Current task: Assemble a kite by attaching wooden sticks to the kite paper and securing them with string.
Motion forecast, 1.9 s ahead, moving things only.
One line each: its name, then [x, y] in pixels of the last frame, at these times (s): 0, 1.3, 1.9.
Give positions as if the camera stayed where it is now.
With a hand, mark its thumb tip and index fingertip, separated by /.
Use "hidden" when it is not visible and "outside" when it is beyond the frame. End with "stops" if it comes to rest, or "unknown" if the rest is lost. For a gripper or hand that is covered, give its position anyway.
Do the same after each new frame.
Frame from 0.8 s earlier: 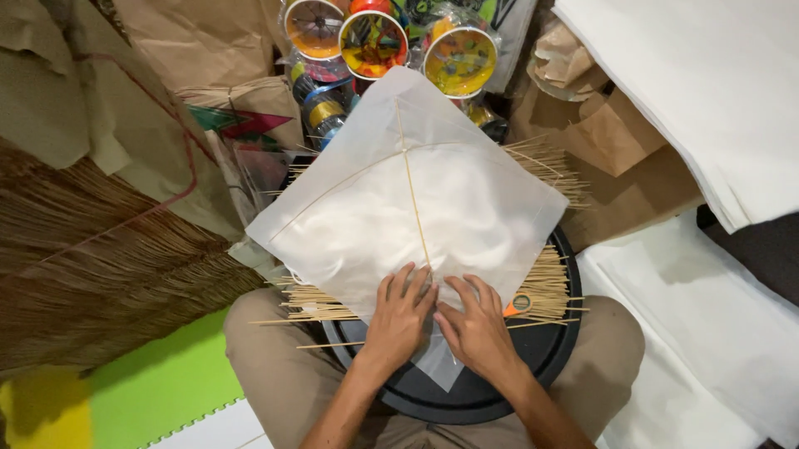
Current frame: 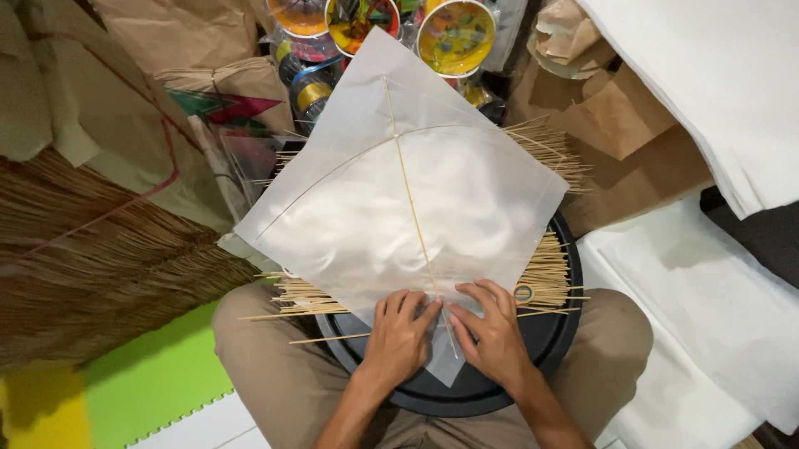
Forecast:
left hand: [422, 323]/[439, 301] [436, 318]/[440, 309] [439, 321]/[441, 317]

